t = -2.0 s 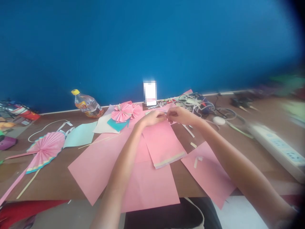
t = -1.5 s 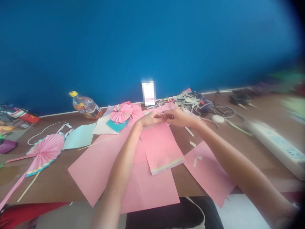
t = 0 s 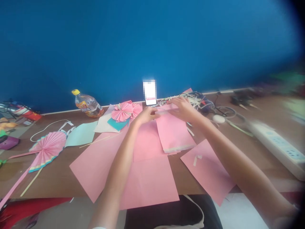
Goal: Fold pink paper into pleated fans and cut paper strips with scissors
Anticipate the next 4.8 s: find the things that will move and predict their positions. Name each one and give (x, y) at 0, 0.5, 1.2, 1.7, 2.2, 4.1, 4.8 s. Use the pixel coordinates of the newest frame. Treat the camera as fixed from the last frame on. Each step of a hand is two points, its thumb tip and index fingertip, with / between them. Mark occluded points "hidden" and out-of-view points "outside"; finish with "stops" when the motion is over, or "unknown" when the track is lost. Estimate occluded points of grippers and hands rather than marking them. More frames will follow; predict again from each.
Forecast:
pink paper sheet with pale edge strips: (173, 130) (179, 134) (176, 136) (177, 137) (174, 134) (170, 136) (164, 126)
left hand: (162, 116)/(157, 118) (165, 116)/(162, 119) (166, 114)/(166, 114) (166, 113)/(165, 115) (160, 109)/(158, 112) (172, 110)/(173, 109) (157, 108)/(155, 108)
right hand: (170, 110)/(168, 106) (171, 113)/(170, 115) (170, 113)/(173, 116) (170, 113)/(171, 117) (171, 111)/(170, 114) unknown

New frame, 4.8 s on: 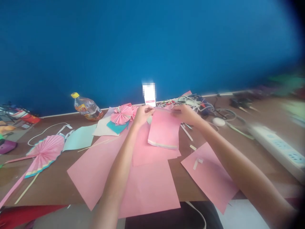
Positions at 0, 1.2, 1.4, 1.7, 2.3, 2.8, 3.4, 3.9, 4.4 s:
left hand: (156, 111)/(155, 111) (155, 117)/(154, 117) (154, 120)/(154, 120) (159, 119)/(159, 121) (155, 116)/(156, 117) (157, 119)/(159, 119) (157, 119)/(159, 121) (155, 120)/(157, 122) (154, 122)/(161, 119)
right hand: (174, 114)/(175, 116) (175, 112)/(175, 112) (172, 114)/(169, 106) (170, 113)/(167, 116) (173, 114)/(170, 114) (171, 117)/(168, 117) (168, 120)/(166, 121) (170, 117)/(169, 119) (171, 118)/(168, 119)

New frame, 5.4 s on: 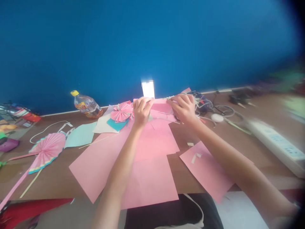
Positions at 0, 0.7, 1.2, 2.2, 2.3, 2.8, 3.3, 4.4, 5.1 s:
pink paper sheet with pale edge strips: (162, 110) (161, 125) (162, 128) stops
left hand: (151, 103)/(154, 100) (151, 134)/(152, 134) (146, 139)/(150, 139) (147, 139)/(152, 139) (154, 141)/(158, 139) (163, 140)/(164, 140) (157, 140)/(153, 141) (165, 139)/(162, 137) (171, 133)/(171, 129)
right hand: (174, 104)/(166, 102) (176, 134)/(173, 136) (183, 138)/(180, 140) (183, 137)/(184, 143) (183, 137)/(185, 143) (179, 140)/(179, 143) (179, 137)/(182, 142) (179, 136)/(183, 139) (179, 130)/(180, 133)

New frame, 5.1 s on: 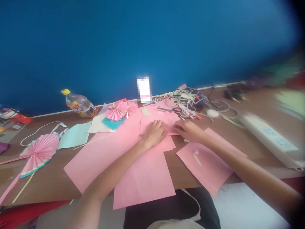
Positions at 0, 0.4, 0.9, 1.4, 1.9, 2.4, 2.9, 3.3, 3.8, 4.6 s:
left hand: (167, 131)/(168, 126) (165, 129)/(166, 125) (163, 129)/(166, 124) (162, 129)/(165, 124) (163, 128)/(165, 122) (161, 123)/(162, 121) (161, 129)/(162, 125) (160, 129)/(162, 124) (160, 129)/(162, 122) (160, 133)/(161, 122)
right hand: (176, 127)/(177, 130) (169, 126)/(166, 121) (166, 126)/(165, 121) (167, 126)/(165, 121) (167, 126)/(165, 120) (167, 126)/(165, 119) (167, 126)/(165, 119) (167, 126)/(165, 120) (161, 125)/(162, 123) (165, 131)/(160, 119)

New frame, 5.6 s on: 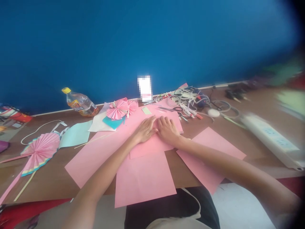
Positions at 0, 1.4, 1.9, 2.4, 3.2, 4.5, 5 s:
left hand: (158, 130)/(157, 117) (156, 135)/(155, 134) (155, 134)/(153, 133) (152, 133)/(153, 135) (150, 131)/(152, 134) (152, 118)/(147, 121) (143, 120)/(143, 120)
right hand: (157, 127)/(159, 121) (172, 115)/(169, 117) (170, 133)/(172, 133) (170, 132)/(171, 134) (172, 132)/(171, 133) (170, 117)/(171, 117) (171, 114)/(170, 113)

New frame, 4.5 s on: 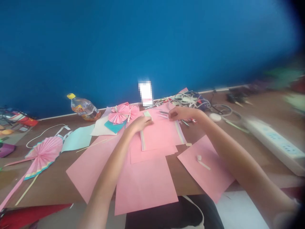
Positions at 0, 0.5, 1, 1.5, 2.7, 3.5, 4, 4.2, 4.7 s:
pink paper sheet with pale edge strips: (161, 134) (161, 132) (159, 132) (158, 130) (157, 131) (158, 130) (156, 130) (158, 131) (155, 128)
left hand: (153, 122)/(149, 125) (144, 124)/(145, 124) (143, 124)/(143, 123) (141, 123)/(141, 123) (153, 120)/(153, 120) (147, 123)/(151, 122) (144, 122)/(147, 122) (143, 124)/(149, 121) (139, 123)/(146, 120)
right hand: (171, 121)/(172, 121) (172, 118)/(171, 117) (170, 118)/(171, 118) (170, 116)/(169, 116) (169, 119)/(169, 119) (170, 117)/(167, 119) (168, 118)/(166, 120) (168, 118)/(167, 120) (170, 116)/(164, 118)

